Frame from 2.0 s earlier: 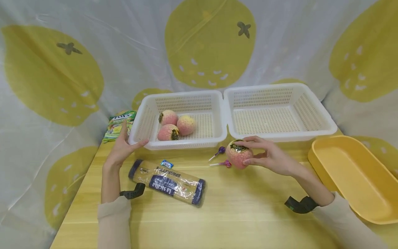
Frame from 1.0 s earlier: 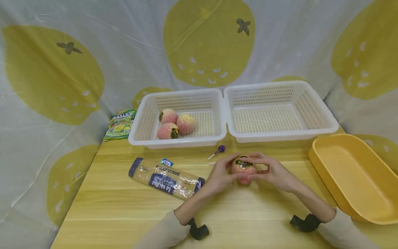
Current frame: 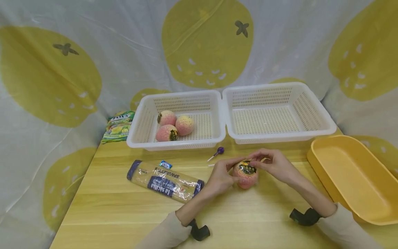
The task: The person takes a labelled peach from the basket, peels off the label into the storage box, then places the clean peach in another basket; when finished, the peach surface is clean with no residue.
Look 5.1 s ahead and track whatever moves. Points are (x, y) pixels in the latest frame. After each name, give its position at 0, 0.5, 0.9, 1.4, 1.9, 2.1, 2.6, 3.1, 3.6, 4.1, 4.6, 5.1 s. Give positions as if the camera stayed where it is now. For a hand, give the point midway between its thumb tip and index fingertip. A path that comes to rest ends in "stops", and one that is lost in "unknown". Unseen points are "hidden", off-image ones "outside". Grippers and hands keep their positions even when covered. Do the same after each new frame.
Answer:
pink and yellow peach: (246, 175) (246, 173) (246, 173) (246, 173) (246, 173) (246, 173) (245, 173) (247, 175) (245, 128) (252, 116) (258, 126) (257, 129)
black and gold label: (248, 168) (254, 166) (301, 147) (334, 150) (333, 162) (329, 167) stops
left hand: (243, 169) (242, 170) (241, 170) (242, 169) (242, 169) (242, 170) (242, 170) (244, 173) (240, 128) (248, 114) (258, 124) (255, 126)
right hand: (246, 162) (253, 159) (302, 142) (332, 146) (331, 155) (330, 156) (328, 110) (316, 105) (316, 108) stops

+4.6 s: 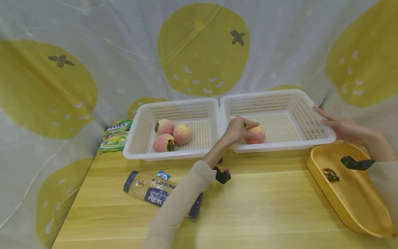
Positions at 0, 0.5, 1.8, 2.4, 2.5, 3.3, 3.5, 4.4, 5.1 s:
pink and yellow peach: (255, 135) (254, 137) (273, 133) stops
left hand: (256, 131) (254, 133) (134, 136) (132, 140) (132, 140) unknown
right hand: (316, 114) (315, 114) (314, 113) (242, 106) (223, 110) (158, 139) stops

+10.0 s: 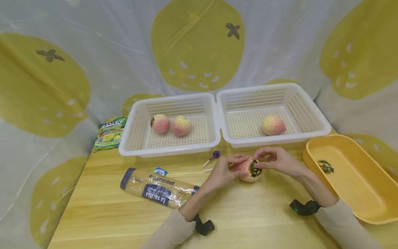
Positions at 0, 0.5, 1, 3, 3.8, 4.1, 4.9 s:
pink and yellow peach: (249, 169) (249, 170) (249, 169) (250, 171) (246, 122) (253, 127) (248, 130)
black and gold label: (255, 168) (255, 169) (298, 155) (320, 159) stops
left hand: (245, 166) (244, 166) (244, 166) (247, 169) (243, 119) (251, 124) (247, 123)
right hand: (251, 163) (252, 161) (299, 151) (313, 111) stops

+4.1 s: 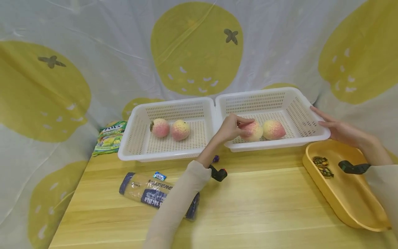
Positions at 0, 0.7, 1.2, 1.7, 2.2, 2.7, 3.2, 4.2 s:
left hand: (250, 128) (245, 126) (160, 129) (128, 140) stops

